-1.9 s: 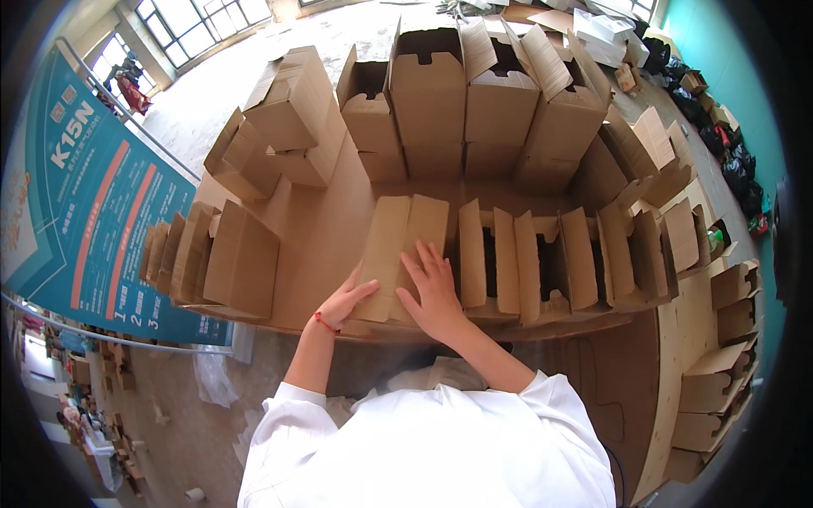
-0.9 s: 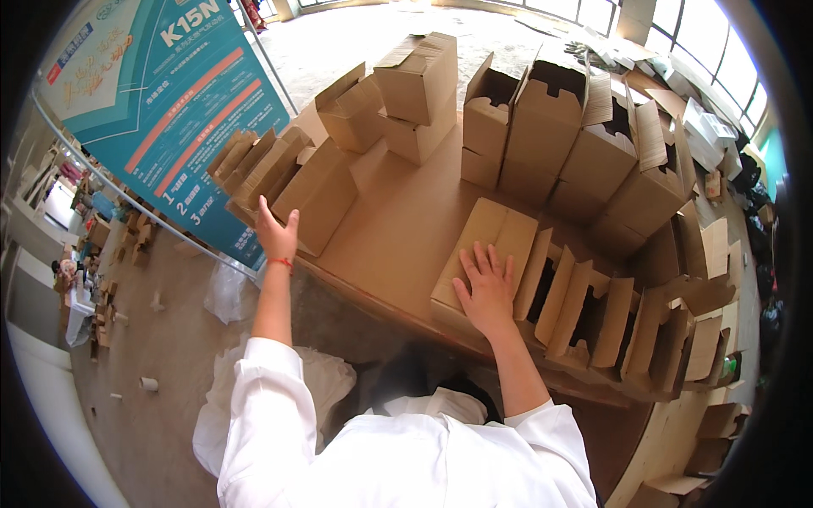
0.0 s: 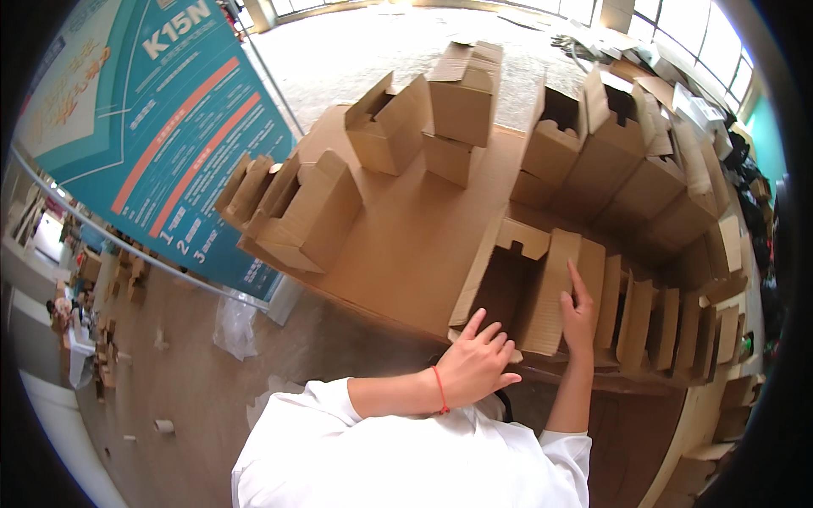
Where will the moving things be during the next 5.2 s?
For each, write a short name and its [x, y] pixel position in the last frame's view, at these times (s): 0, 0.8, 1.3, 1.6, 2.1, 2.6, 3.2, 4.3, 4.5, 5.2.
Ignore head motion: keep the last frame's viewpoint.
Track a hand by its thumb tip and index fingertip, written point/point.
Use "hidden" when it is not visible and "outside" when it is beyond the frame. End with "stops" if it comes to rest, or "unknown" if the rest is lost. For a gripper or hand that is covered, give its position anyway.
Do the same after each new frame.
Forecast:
brown cardboard box: [508, 290] [502, 284] [506, 285] [506, 285] [508, 284] [504, 287] [507, 287] [508, 282] [499, 278] [510, 273]
brown cardboard box: [309, 213] [304, 214] [310, 215] [309, 212] [326, 228] stops
clear bottle with green cap: hidden hidden hidden hidden [293, 193] [442, 249] hidden [506, 281] hidden hidden
left hand: [512, 373]/[508, 344] [275, 198]/[282, 202] [305, 215]/[311, 225] [307, 215]/[313, 223] [298, 195]/[281, 200] [392, 256]/[360, 240] [491, 314]/[481, 297] [491, 311]/[486, 264] [487, 319]/[488, 285] [478, 290]/[467, 266]
right hand: [564, 293]/[569, 261] [556, 296]/[550, 279] [556, 299]/[551, 281] [556, 298]/[552, 281] [556, 298]/[550, 282] [557, 296]/[550, 281] [552, 294]/[546, 278] [520, 300]/[533, 269] [504, 316]/[513, 286] [484, 314]/[491, 277]

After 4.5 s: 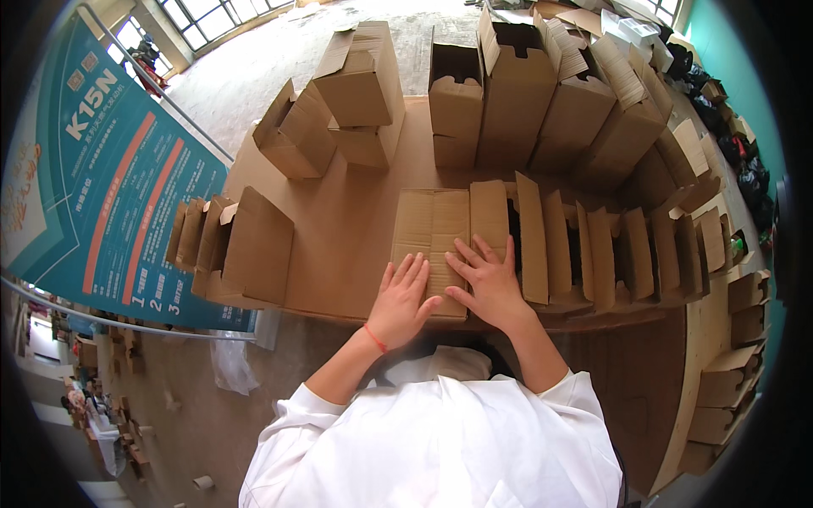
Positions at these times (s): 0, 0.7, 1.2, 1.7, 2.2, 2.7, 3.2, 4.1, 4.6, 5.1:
brown cardboard box: [432, 251] [445, 244] [430, 252] [416, 250] [411, 232] stops
brown cardboard box: [252, 249] [252, 249] [247, 257] [340, 238] [348, 245] [335, 246] [348, 241] stops
brown cardboard box: [193, 235] [193, 235] [193, 235] [193, 235] [193, 235] [193, 235] [193, 235] [217, 243] [236, 250] [235, 254]
left hand: [431, 295]/[424, 261] [417, 268]/[405, 246] [240, 271]/[213, 264] [377, 278]/[369, 289] [346, 285]/[336, 254] [316, 305]/[323, 309] [353, 237]/[353, 190] [229, 259]/[226, 262] [248, 249]/[246, 248] [238, 275]/[233, 270]
right hand: [448, 288]/[451, 255] [425, 292]/[422, 253] [416, 297]/[410, 262] [408, 267]/[426, 226] [421, 251]/[408, 238] [413, 246]/[409, 243] stops

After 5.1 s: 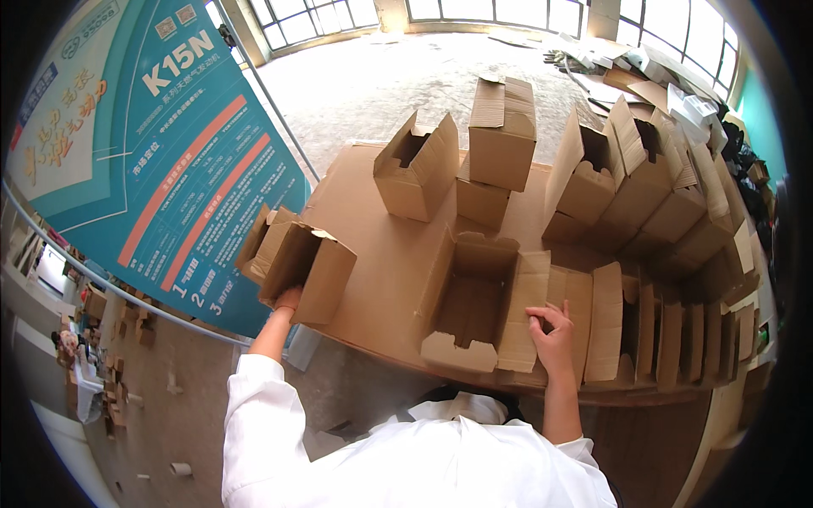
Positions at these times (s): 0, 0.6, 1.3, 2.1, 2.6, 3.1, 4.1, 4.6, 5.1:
brown cardboard box: [479, 302] [478, 301] [476, 301] [474, 312] [474, 308] [496, 297] [484, 308] [500, 301] [500, 301]
brown cardboard box: [309, 272] [327, 280] [327, 280] [327, 280] [327, 280] [327, 280] [318, 281] [435, 288] [429, 293]
left hand: [306, 294]/[299, 286] [292, 272]/[289, 253] [478, 325]/[474, 285] [502, 278]/[502, 242] [444, 288]/[433, 257] [464, 319]/[459, 294] [324, 307]/[315, 310] [445, 341]/[443, 328] [438, 340]/[421, 331]
right hand: [533, 318]/[529, 314] [533, 318]/[528, 313] [529, 321]/[525, 313] [492, 334]/[516, 289] [464, 373]/[485, 317] [450, 345]/[455, 302] [449, 340]/[452, 302] [435, 330]/[434, 311] [445, 324]/[450, 314]

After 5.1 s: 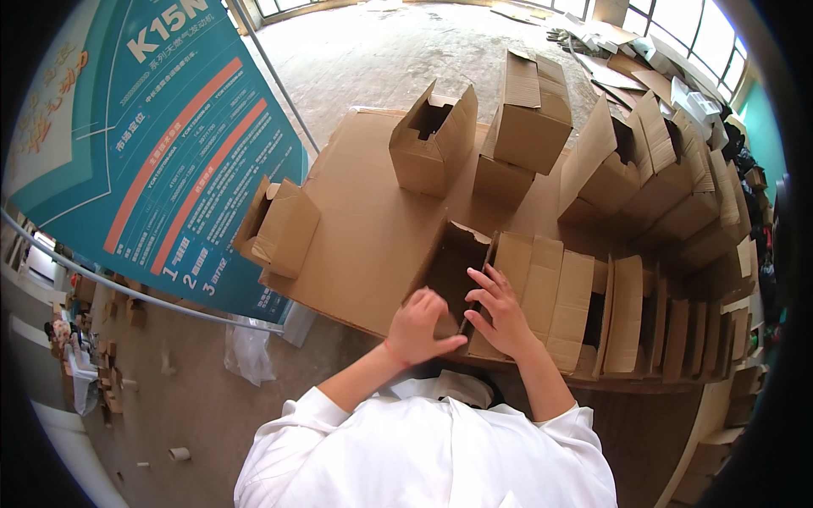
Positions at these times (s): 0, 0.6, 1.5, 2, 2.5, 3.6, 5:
brown cardboard box: [277, 227] [275, 231] [282, 229] [277, 225] [293, 236] stops
left hand: [460, 329]/[442, 320] [256, 231]/[259, 226] [279, 245]/[271, 240] [275, 234]/[261, 226] [246, 209]/[245, 198] [454, 317]/[463, 285] [465, 251]/[470, 223]

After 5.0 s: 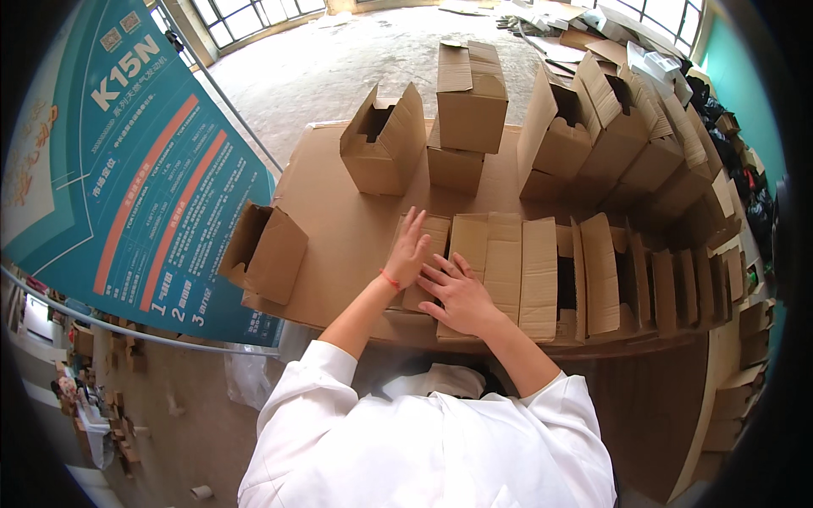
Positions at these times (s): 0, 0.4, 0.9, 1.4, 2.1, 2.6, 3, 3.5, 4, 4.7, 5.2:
brown cardboard box: [551, 279] [551, 279] [551, 279] [554, 281] [559, 270] [510, 276] stops
brown cardboard box: [484, 267] [484, 267] [484, 267] [478, 274] [479, 283] [462, 267] stops
brown cardboard box: [263, 253] [263, 253] [263, 253] [263, 253] [263, 253] [263, 253] [263, 253] [258, 240] [282, 259] [315, 278] [322, 275]
left hand: [427, 239]/[428, 212] [409, 250]/[401, 224] [404, 274]/[385, 246] [526, 343]/[522, 296] [538, 339]/[526, 294] [419, 371]/[424, 354] [287, 330]/[283, 317] [249, 259]/[234, 248] [292, 281]/[291, 288] [278, 321]/[278, 306] [289, 335]/[291, 309]
right hand: [422, 304]/[419, 276] [426, 301]/[424, 284] [469, 307]/[478, 269] [535, 338]/[548, 303] [540, 330]/[543, 303] [459, 300]/[466, 271] [485, 298]/[487, 281] [481, 298]/[480, 281] [453, 304]/[459, 284] [304, 280]/[317, 246] [307, 258]/[303, 227]

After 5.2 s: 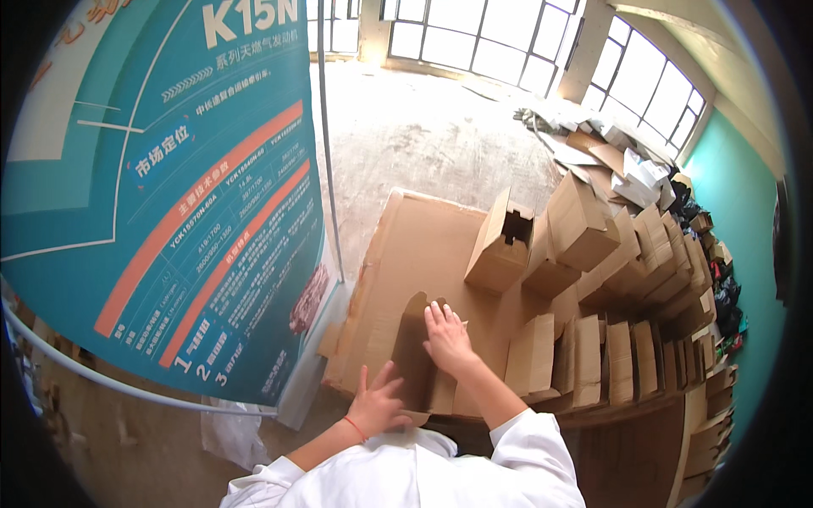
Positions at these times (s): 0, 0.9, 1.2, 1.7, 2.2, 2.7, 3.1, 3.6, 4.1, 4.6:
brown cardboard box: [533, 361] [533, 361] [531, 362] [541, 356] [534, 357] [525, 360] [528, 355] [533, 357] [502, 363] [502, 363]
brown cardboard box: [417, 359] [409, 365] [393, 350] [393, 341] [394, 341] [389, 342] [389, 342] [389, 342] [389, 342] [399, 331]
clear bottle with green cap: hidden hidden hidden hidden hidden hidden hidden [556, 367] [484, 343] hidden
left hand: [406, 424]/[404, 397] [375, 388]/[375, 354] [364, 375]/[360, 342] [359, 366]/[354, 333] [369, 358]/[353, 327] [541, 424]/[528, 385] [541, 389]/[522, 368] [526, 396]/[516, 370] [503, 433]/[501, 412] [361, 371]/[336, 337]
right hand: [426, 344]/[428, 313] [557, 345]/[556, 338] [533, 361]/[525, 364] [551, 360]/[546, 363] [544, 361]/[539, 363] [538, 370]/[534, 374] [531, 374]/[529, 375] [572, 348]/[552, 356] [507, 380]/[506, 340] [396, 359]/[392, 328]

